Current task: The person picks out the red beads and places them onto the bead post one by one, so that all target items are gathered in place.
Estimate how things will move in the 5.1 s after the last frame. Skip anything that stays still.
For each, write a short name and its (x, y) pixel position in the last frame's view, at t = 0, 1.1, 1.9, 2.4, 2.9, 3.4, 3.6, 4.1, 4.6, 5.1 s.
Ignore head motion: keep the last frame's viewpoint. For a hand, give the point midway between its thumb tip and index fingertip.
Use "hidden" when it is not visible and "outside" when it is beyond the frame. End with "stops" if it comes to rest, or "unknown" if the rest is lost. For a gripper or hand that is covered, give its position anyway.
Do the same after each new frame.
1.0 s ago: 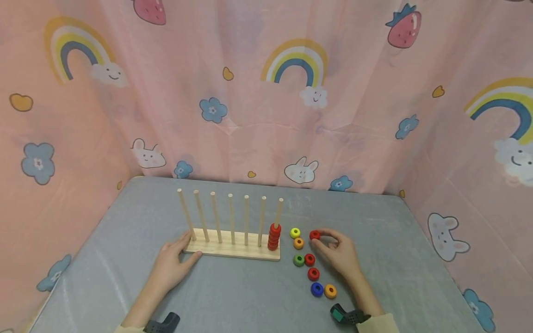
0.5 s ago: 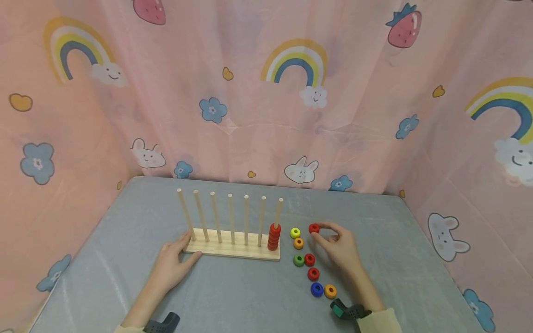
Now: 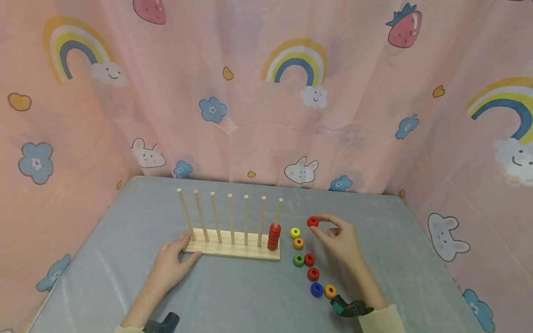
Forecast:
red wooden bead: (313, 222) (311, 212) (306, 208) (300, 205) (295, 205) (292, 204) (291, 203) (292, 197) (288, 196) (282, 197)
right hand: (318, 222) (317, 213) (312, 209) (306, 207) (301, 207) (298, 205) (297, 205) (298, 199) (294, 197) (288, 199)

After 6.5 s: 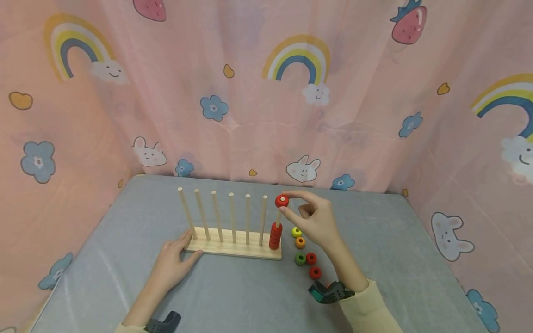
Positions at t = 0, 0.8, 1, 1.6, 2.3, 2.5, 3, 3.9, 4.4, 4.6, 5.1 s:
red wooden bead: (281, 201) (282, 201) (282, 200) (278, 222) stops
right hand: (288, 202) (288, 202) (288, 202) (289, 202) (292, 204) (294, 205) (305, 210) (330, 224) (341, 233) (343, 237) (341, 247)

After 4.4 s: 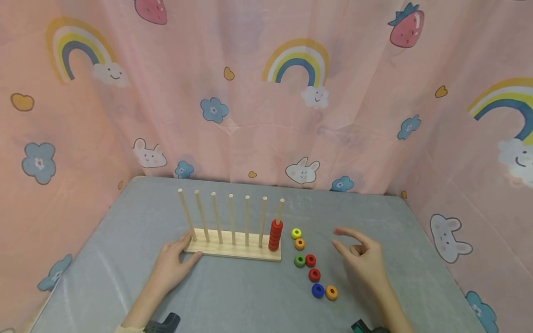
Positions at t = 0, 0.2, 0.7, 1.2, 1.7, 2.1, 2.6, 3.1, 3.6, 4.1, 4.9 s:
red wooden bead: (314, 275) (314, 275) (314, 275) (314, 275) (314, 275) (314, 275) (314, 275) (314, 273) (320, 266) stops
right hand: (340, 234) (342, 239) (341, 249) (327, 262) (323, 269) (322, 271) (320, 273) (320, 272) (324, 265) stops

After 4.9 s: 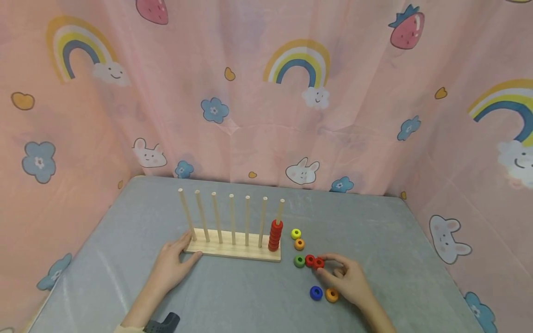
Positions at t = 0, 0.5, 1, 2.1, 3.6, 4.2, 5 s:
red wooden bead: (318, 264) (317, 253) (317, 247) (316, 225) (305, 209) (299, 204) (292, 199)
right hand: (323, 263) (322, 253) (322, 247) (322, 226) (312, 209) (306, 205) (301, 199)

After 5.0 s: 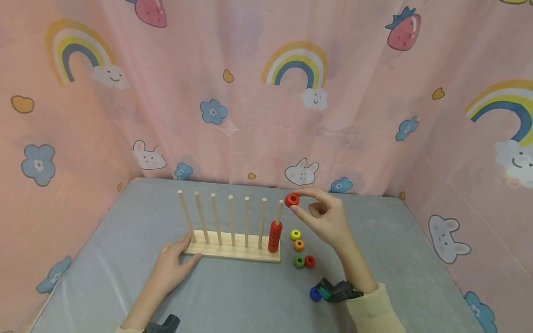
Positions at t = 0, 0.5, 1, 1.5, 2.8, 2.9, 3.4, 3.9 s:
red wooden bead: (291, 200) (287, 199) (282, 200) (282, 203) (281, 204) (281, 204) (278, 220) (278, 220)
right hand: (300, 200) (294, 199) (290, 202) (288, 204) (288, 204) (288, 204) (289, 204) (294, 208)

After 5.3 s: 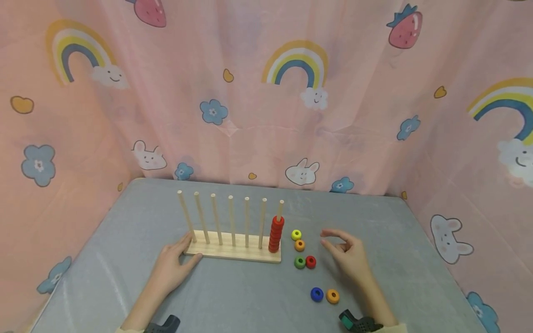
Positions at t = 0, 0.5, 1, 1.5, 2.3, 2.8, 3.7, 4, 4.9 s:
red wooden bead: (311, 262) (311, 262) (311, 262) (310, 263) (310, 261) (310, 261) (317, 249) (318, 247) (316, 243)
right hand: (329, 235) (324, 242) (318, 251) (317, 256) (316, 261) (316, 261) (323, 248) (324, 247) (322, 243)

